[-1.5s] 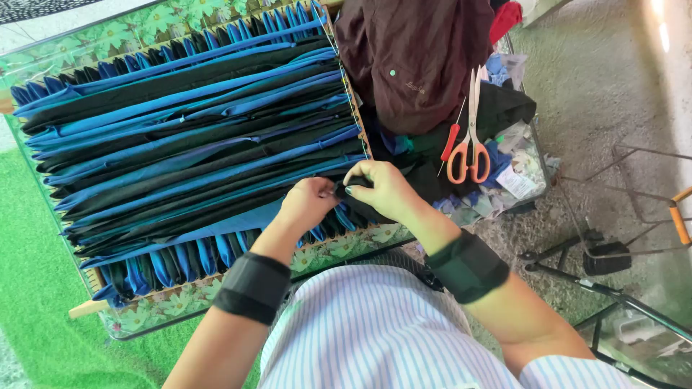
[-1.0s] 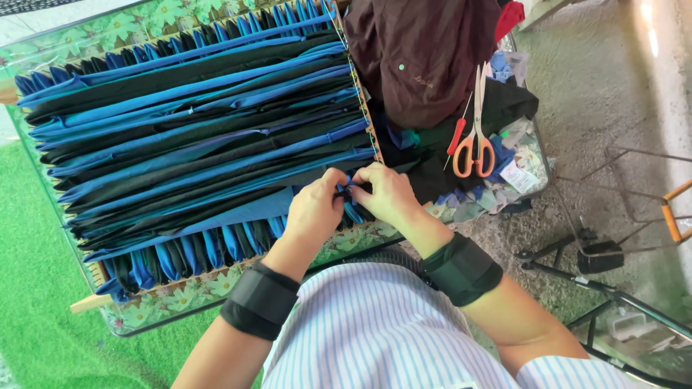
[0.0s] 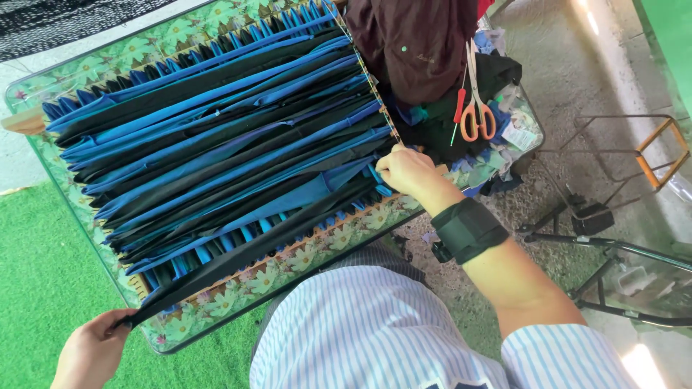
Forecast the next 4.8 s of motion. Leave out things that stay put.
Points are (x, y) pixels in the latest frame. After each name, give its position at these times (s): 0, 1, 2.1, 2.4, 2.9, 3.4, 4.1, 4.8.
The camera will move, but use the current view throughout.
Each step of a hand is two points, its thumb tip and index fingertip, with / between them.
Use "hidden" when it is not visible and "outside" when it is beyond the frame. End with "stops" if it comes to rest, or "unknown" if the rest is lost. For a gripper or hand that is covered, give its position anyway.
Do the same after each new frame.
black fabric strip: (257, 249) (549, 143) (370, 186) (299, 240) (263, 249) (268, 241) (528, 143) (359, 191)
left hand: (128, 326)/(134, 313) (365, 198)/(367, 201) (352, 197)/(357, 180) (213, 282)/(218, 276) (132, 320)/(138, 312) (205, 240)/(226, 229) (354, 190)/(354, 194) (350, 197)/(351, 193)
right hand: (383, 171)/(379, 170) outside/(690, 38) (382, 193)/(385, 185) (384, 193)/(390, 185) (384, 189)/(380, 181) (307, 265)/(287, 184) outside/(663, 73) (369, 189)/(363, 184)

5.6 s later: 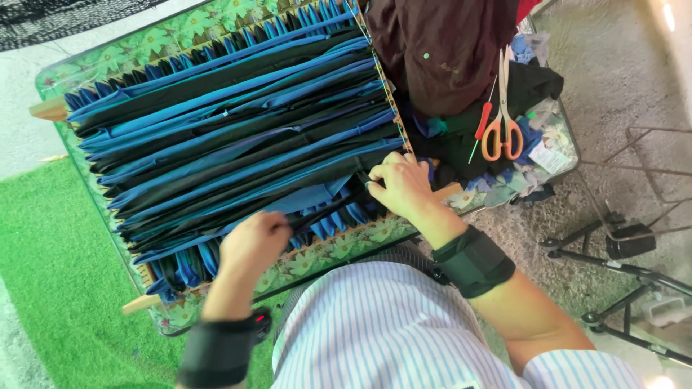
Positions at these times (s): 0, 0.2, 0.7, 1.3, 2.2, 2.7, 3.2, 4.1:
black fabric strip: (328, 210) (267, 231) (262, 230) (305, 151) (370, 178) (343, 195) (297, 218) (208, 223)
left hand: (283, 230)/(285, 225) (166, 282)/(168, 277) (138, 280)/(145, 278) (285, 178)/(251, 111) (345, 191)/(343, 187) (340, 206)/(342, 187) (226, 246)/(232, 243) (134, 233)/(146, 220)
right hand: (370, 186)/(374, 180) (368, 182)/(371, 174) (375, 192)/(370, 179) (308, 188)/(305, 103) (371, 181)/(364, 170) (353, 201)/(345, 193) (355, 186)/(357, 174) (281, 197)/(276, 136)

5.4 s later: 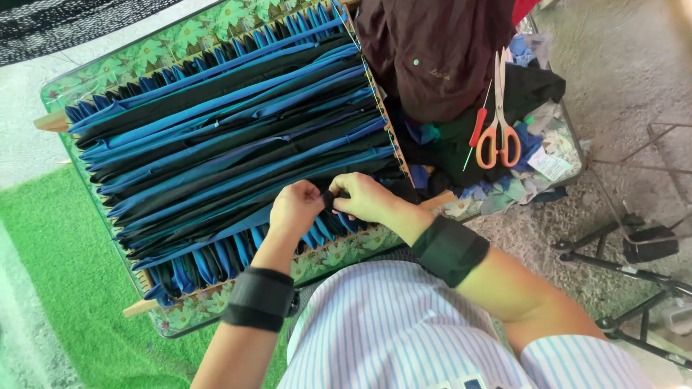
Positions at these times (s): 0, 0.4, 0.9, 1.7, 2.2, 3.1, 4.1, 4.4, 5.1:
black fabric strip: (330, 200) (318, 207) (314, 210) (243, 241) (188, 235) (390, 202) (321, 200) (274, 220) (239, 226)
left hand: (322, 201)/(316, 197) (323, 217)/(319, 195) (313, 224)/(301, 195) (147, 293)/(148, 285) (112, 265)/(106, 254) (316, 197)/(314, 200) (313, 211)/(313, 192) (211, 247)/(218, 237) (132, 274)/(134, 266)
right hand: (336, 206)/(331, 202) (326, 210)/(328, 204) (322, 204)/(332, 201) (333, 203)/(329, 193) (290, 205)/(291, 172) (445, 170)/(433, 157) (323, 200)/(330, 194) (325, 197)/(334, 190) (325, 201)/(325, 187)

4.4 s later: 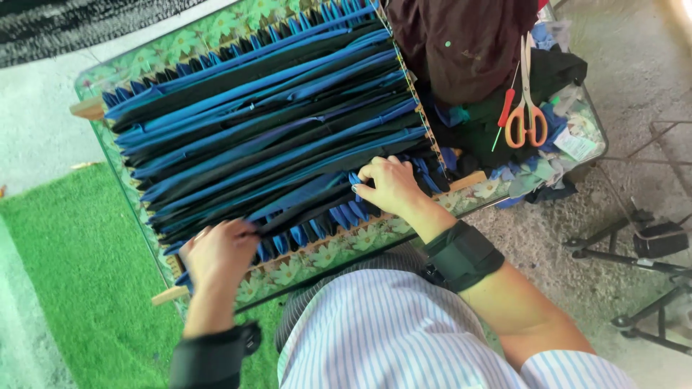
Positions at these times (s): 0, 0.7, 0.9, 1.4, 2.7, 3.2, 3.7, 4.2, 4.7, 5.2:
black fabric strip: (305, 212) (267, 221) (231, 216) (371, 186) (331, 187) (257, 222) (247, 209) (355, 175) (366, 162) (331, 187)
left hand: (246, 237)/(251, 228) (165, 266)/(165, 258) (152, 243)/(155, 226) (338, 197)/(342, 194) (324, 197)/(326, 180) (159, 263)/(167, 260) (168, 240)/(178, 231) (332, 201)/(334, 196) (337, 185)/(323, 187) (327, 193)/(327, 186)
right hand: (357, 189)/(365, 183) (358, 191)/(357, 178) (305, 190)/(298, 151) (397, 132)/(422, 95) (337, 190)/(344, 185) (349, 186)/(341, 174) (330, 186)/(331, 165) (367, 136)/(377, 105) (364, 170)/(371, 149) (336, 189)/(336, 184)

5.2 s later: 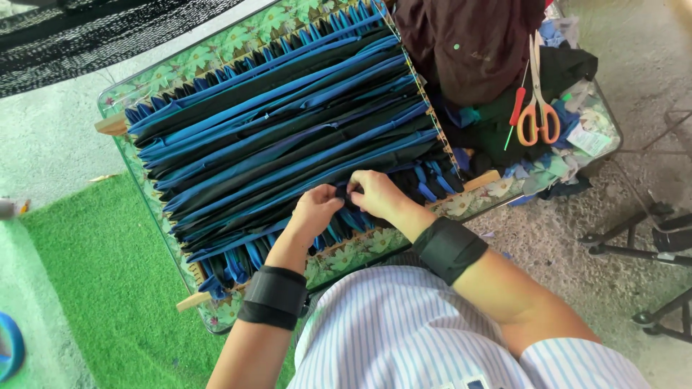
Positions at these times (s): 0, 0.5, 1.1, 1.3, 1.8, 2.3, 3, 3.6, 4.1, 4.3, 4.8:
black fabric strip: (346, 194) (351, 204) (338, 212) (319, 224) (298, 237) (295, 197) (388, 202) (345, 205) (282, 235) (279, 236) (280, 216)
left hand: (342, 201)/(342, 193) (347, 209)/(346, 197) (305, 216)/(303, 220) (267, 246)/(269, 242) (219, 278)/(223, 271) (283, 191)/(280, 181) (350, 200)/(333, 199) (338, 218)/(339, 200) (214, 274)/(216, 265) (203, 276)/(206, 268) (268, 219)/(272, 200)
right hand: (351, 196)/(350, 191) (355, 205)/(355, 200) (368, 201)/(374, 191) (369, 201)/(373, 188) (372, 206)/(374, 193) (289, 241)/(286, 178) (405, 186)/(396, 179) (346, 217)/(346, 208) (351, 206)/(353, 195) (353, 205)/(348, 196) (257, 264)/(244, 196)

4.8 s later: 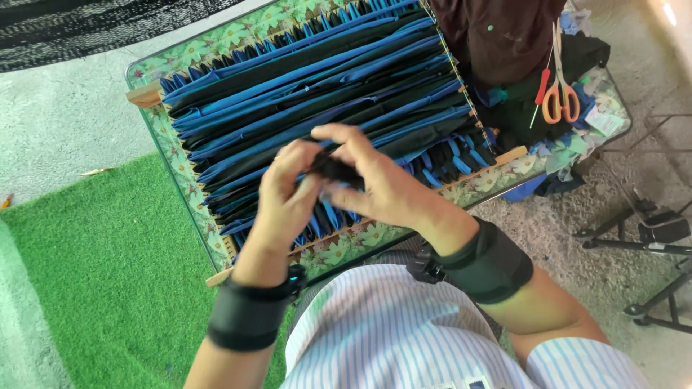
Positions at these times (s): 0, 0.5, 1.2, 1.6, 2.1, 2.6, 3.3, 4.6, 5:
black fabric strip: (335, 170) (425, 158) (362, 192) (344, 187) (285, 223) (283, 211) (404, 160) (290, 222) (288, 220)
left hand: (315, 178)/(321, 159) (352, 180)/(348, 183) (341, 187)/(341, 185) (339, 195)/(337, 181) (208, 262)/(209, 255) (212, 239)/(217, 231) (340, 180)/(338, 181) (222, 249)/(225, 246) (217, 247)/(224, 241)
right hand: (321, 209)/(314, 141) (449, 121)/(454, 113) (358, 175)/(352, 176) (353, 191)/(356, 185) (360, 180)/(357, 175) (358, 185)/(354, 170) (412, 131)/(403, 118) (350, 187)/(351, 177) (356, 192)/(354, 191)

